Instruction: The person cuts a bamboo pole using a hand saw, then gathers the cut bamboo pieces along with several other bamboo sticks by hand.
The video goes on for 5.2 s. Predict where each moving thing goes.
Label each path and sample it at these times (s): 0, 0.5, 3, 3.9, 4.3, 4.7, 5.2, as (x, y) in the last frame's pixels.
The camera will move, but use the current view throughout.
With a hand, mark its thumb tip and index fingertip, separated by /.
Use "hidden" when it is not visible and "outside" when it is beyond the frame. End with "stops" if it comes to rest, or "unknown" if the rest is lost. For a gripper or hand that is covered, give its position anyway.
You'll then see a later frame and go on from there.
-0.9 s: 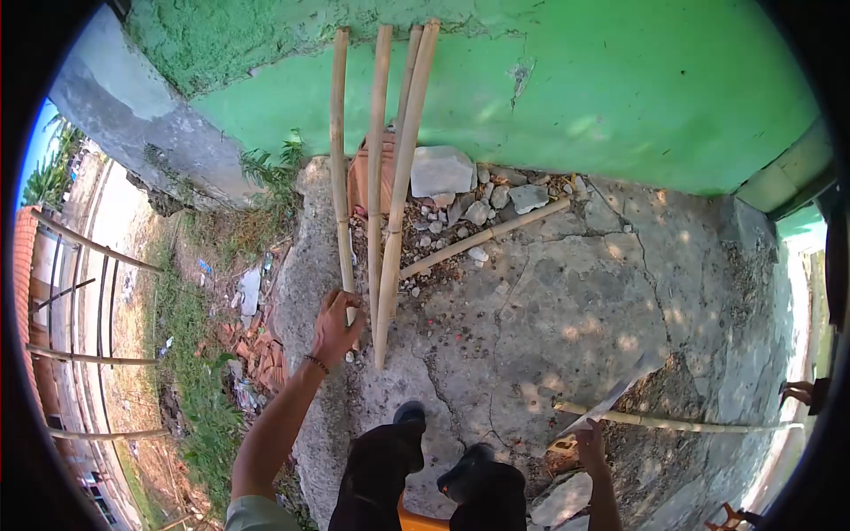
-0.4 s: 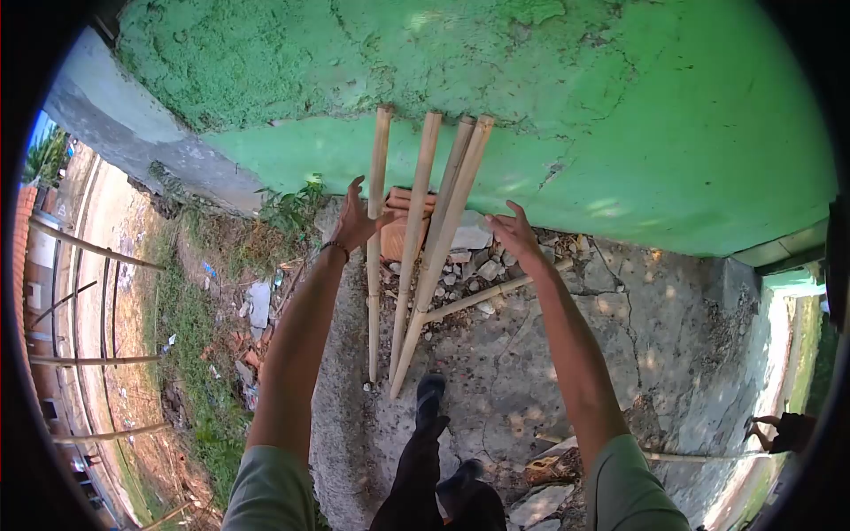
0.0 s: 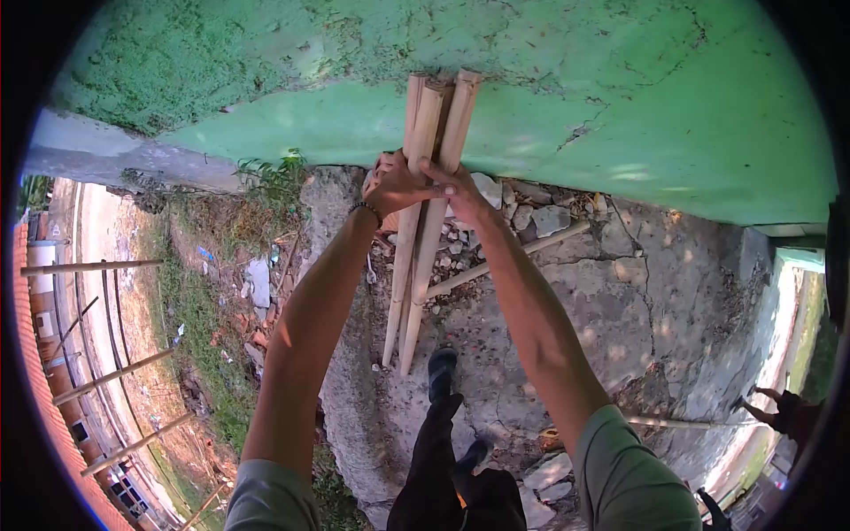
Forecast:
bundle of bamboo sticks: (424, 212) (352, 380) (476, 334) (675, 187) (763, 255) (764, 295) (765, 390)
short bamboo stick: (511, 256) (511, 256) (621, 283) (581, 143) (719, 185) (736, 271) (732, 407)
left hand: (440, 190)/(399, 148) (391, 406)/(352, 370) (568, 364)/(578, 305) (792, 334)/(804, 255) unknown
right hand: (426, 159)/(421, 154) (484, 443)/(465, 274) (659, 270)/(675, 269) (805, 362)/(815, 308) unknown

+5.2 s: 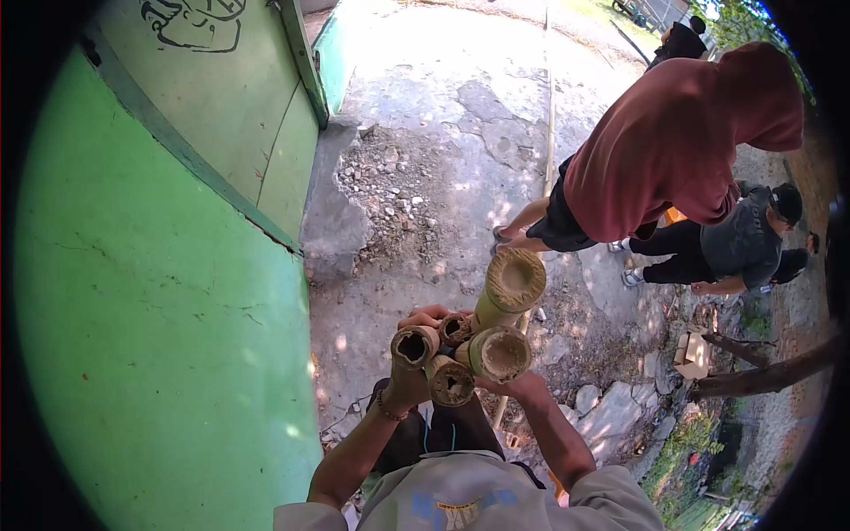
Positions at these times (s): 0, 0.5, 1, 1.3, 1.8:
bundle of bamboo sticks: (462, 352) (480, 135) (478, 33) outside outside
short bamboo stick: (502, 300) (525, 117) (517, 23) outside outside
left hand: (472, 370)/(440, 317) (478, 149)/(453, 101) (472, 24)/(453, 10) outside (379, 3)/(363, 9)
right hand: (456, 376)/(471, 311) (473, 152)/(474, 129) (476, 39)/(471, 37) (473, 17)/(466, 9) (466, 17)/(456, 9)

